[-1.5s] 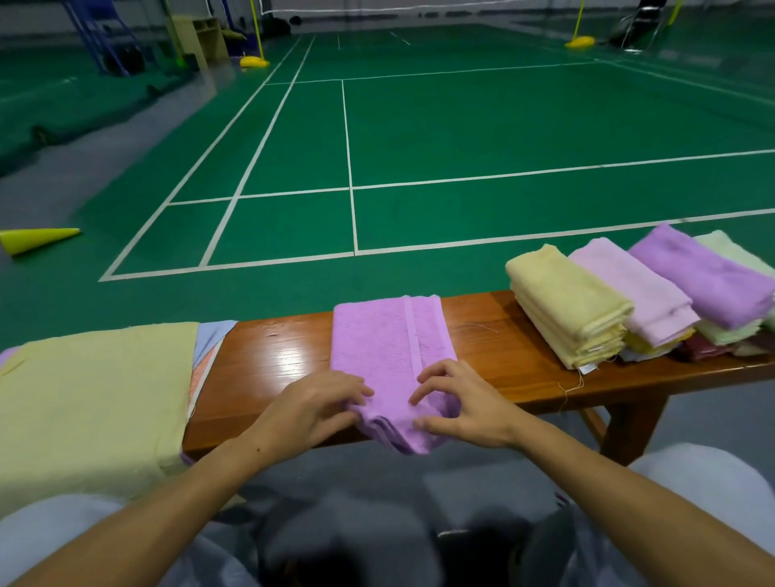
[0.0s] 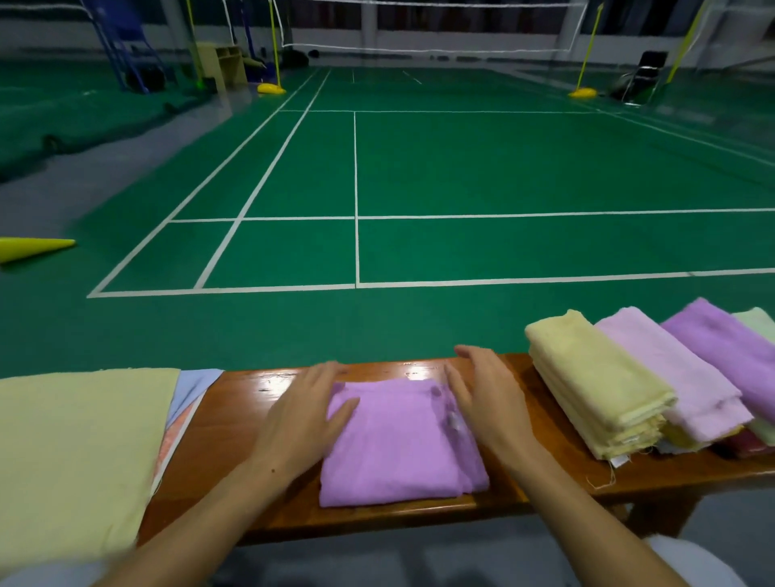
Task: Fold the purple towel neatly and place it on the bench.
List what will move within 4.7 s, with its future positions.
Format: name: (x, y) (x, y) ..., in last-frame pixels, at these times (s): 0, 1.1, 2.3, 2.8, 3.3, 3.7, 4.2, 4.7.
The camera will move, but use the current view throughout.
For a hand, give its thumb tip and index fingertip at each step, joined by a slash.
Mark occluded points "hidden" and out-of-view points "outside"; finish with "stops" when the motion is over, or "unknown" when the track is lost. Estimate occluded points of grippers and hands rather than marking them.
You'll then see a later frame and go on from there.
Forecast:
purple towel: (400, 442) (396, 430) (394, 429) (387, 429) (395, 429) (407, 425) (546, 411) outside
left hand: (355, 396)/(347, 373) (367, 463)/(363, 455) (382, 418)/(379, 389) (364, 410)/(327, 392) (381, 409)/(362, 388) (377, 379)/(357, 362) (498, 347)/(488, 329) (743, 288)/(758, 263)
right hand: (447, 367)/(456, 351) (400, 497)/(400, 448) (395, 414)/(395, 380) (421, 424)/(425, 395) (386, 429)/(399, 382) (420, 427)/(430, 370) (588, 409)/(592, 357) outside

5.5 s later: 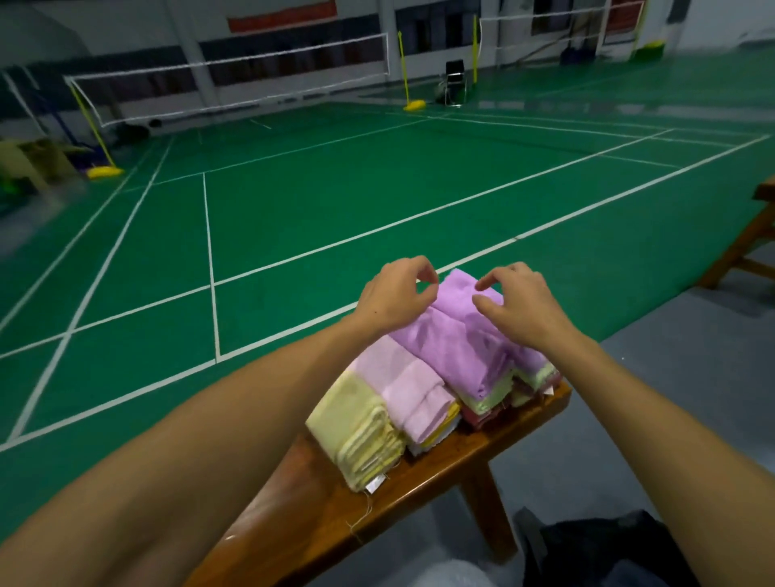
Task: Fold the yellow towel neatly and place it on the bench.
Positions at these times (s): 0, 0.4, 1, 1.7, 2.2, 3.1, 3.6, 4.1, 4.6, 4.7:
left hand: (433, 287)/(435, 284) (211, 374)/(204, 374) outside outside outside outside outside outside outside outside
right hand: (479, 300)/(479, 291) (282, 356)/(288, 356) outside outside (136, 476)/(137, 485) (222, 492)/(225, 469) (174, 445)/(188, 405) (71, 337)/(110, 339) (12, 373)/(52, 367) (48, 373)/(74, 371)

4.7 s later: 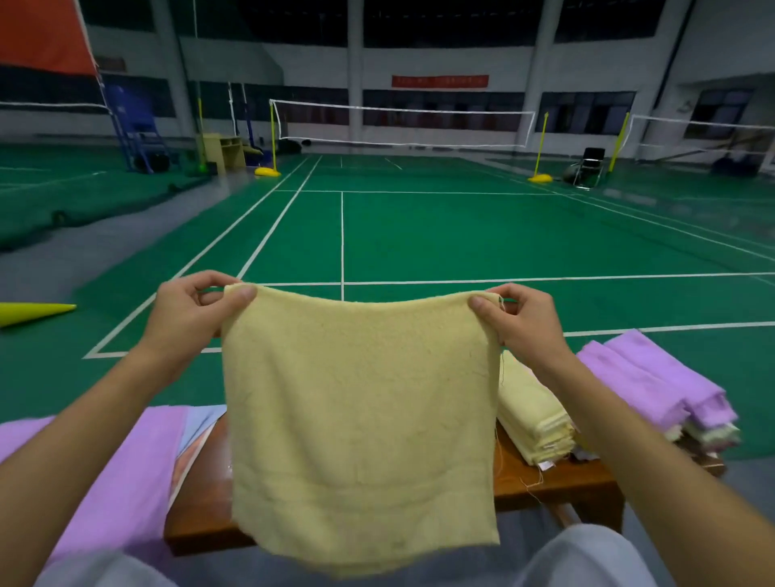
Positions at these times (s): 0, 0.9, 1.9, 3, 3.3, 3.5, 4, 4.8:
yellow towel: (361, 426) (348, 449) (345, 446) (333, 439) (326, 437) (327, 434) (340, 402) (371, 423)
left hand: (249, 293)/(247, 294) (294, 392)/(298, 389) (394, 446)/(401, 434) (365, 422)/(349, 423) (353, 414)/(335, 416) (347, 401)/(331, 401) (331, 334)/(309, 332) (320, 306)/(315, 292)
right hand: (472, 299)/(477, 303) (428, 402)/(432, 397) (399, 449)/(406, 419) (395, 417)/(388, 413) (396, 407)/(387, 400) (396, 403)/(389, 398) (391, 339)/(387, 311) (408, 312)/(415, 311)

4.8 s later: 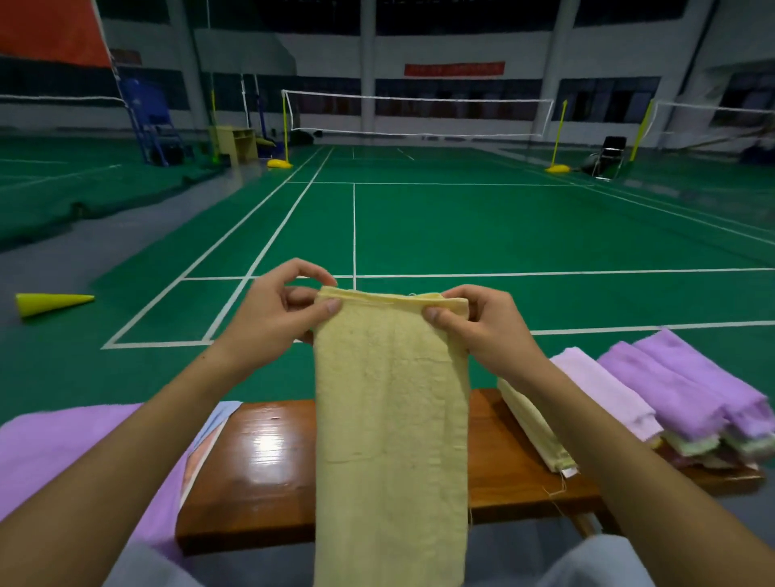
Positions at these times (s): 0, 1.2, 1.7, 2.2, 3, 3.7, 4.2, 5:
yellow towel: (391, 436) (380, 470) (380, 467) (379, 463) (381, 441) (385, 472) (377, 478) (380, 450)
left hand: (335, 304)/(330, 289) (331, 441)/(327, 427) (346, 452)/(350, 434) (334, 524)/(349, 496) (354, 451)/(358, 455) (345, 440)/(344, 447) (351, 455)/(353, 442) (373, 494)/(370, 471)
right hand: (428, 312)/(435, 310) (429, 436)/(437, 426) (414, 440)/(422, 424) (422, 536)/(397, 482) (414, 483)/(405, 489) (413, 413)/(405, 445) (397, 429)/(396, 416) (393, 469)/(389, 452)

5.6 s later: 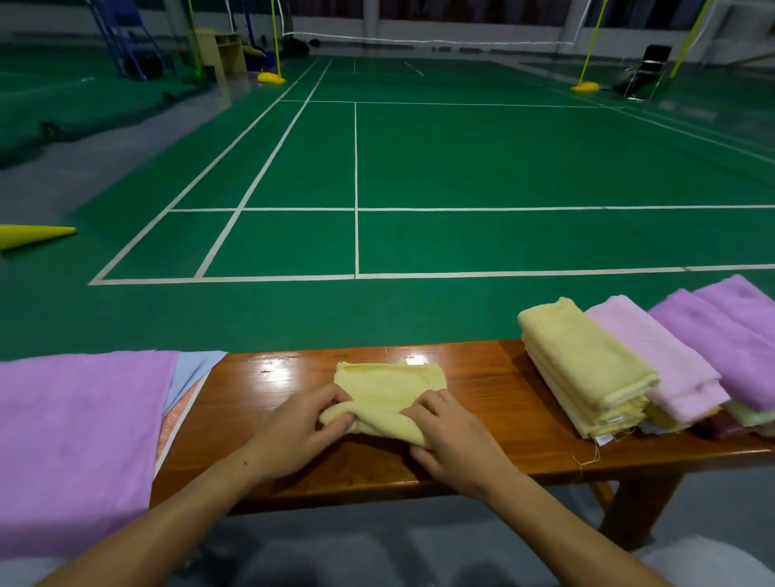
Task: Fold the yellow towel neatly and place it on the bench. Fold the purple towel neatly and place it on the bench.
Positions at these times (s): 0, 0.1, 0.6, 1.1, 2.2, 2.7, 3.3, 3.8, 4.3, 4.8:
yellow towel: (386, 402) (384, 404) (382, 415) (380, 420) (397, 406) (510, 399) (657, 317) (649, 330) (644, 326) (644, 326)
left hand: (355, 419)/(357, 410) (362, 448)/(361, 413) (345, 389)/(344, 388) (370, 396)/(375, 385) (379, 376)/(366, 357) (480, 352)/(477, 335) (650, 275)/(651, 258) (640, 292)/(634, 278) (478, 316)/(472, 320) (140, 412)/(134, 417)
right hand: (404, 443)/(397, 410) (410, 428)/(402, 406) (413, 388)/(425, 396) (398, 411)/(395, 382) (411, 408)/(424, 396) (549, 404)/(562, 364) (700, 334)/(700, 322) (698, 346)/(693, 342) (557, 345)/(556, 339) (219, 411)/(229, 407)

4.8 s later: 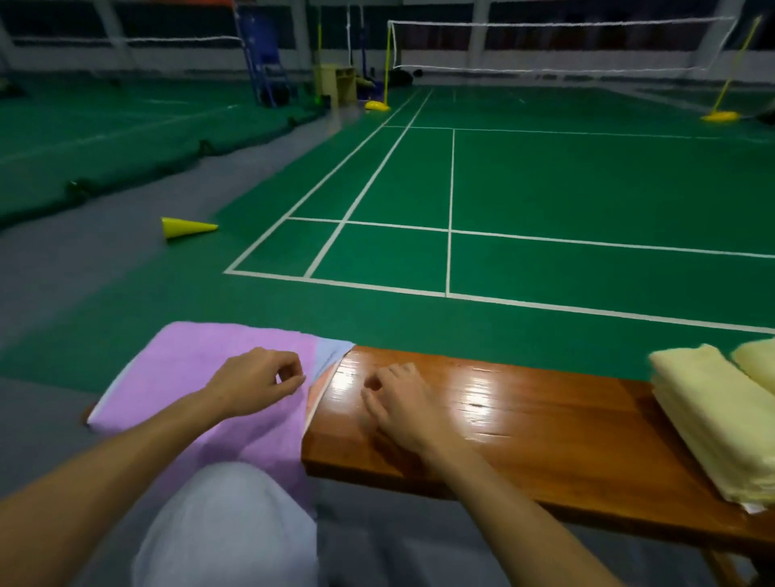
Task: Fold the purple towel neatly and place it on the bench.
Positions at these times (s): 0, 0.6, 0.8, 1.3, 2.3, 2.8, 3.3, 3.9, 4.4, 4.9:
purple towel: (212, 393) (219, 396) (224, 399) (248, 403) (483, 435) (517, 440) (524, 448) (527, 418) (547, 332) (571, 365)
left hand: (303, 378)/(298, 381) (198, 380)/(187, 388) (163, 383)/(152, 388) (196, 381)/(164, 380) (390, 353)/(394, 357) (436, 385)/(437, 373) (431, 365)/(429, 361) (406, 302)/(405, 275) (410, 234)/(399, 223) (413, 241)/(397, 215)
right hand: (367, 388)/(370, 388) (290, 392)/(304, 408) (297, 384)/(307, 400) (338, 372)/(342, 375) (571, 379)/(568, 376) (595, 416)/(589, 403) (615, 397)/(611, 387) (647, 347)/(654, 296) (662, 286)/(705, 281) (720, 297)/(750, 282)

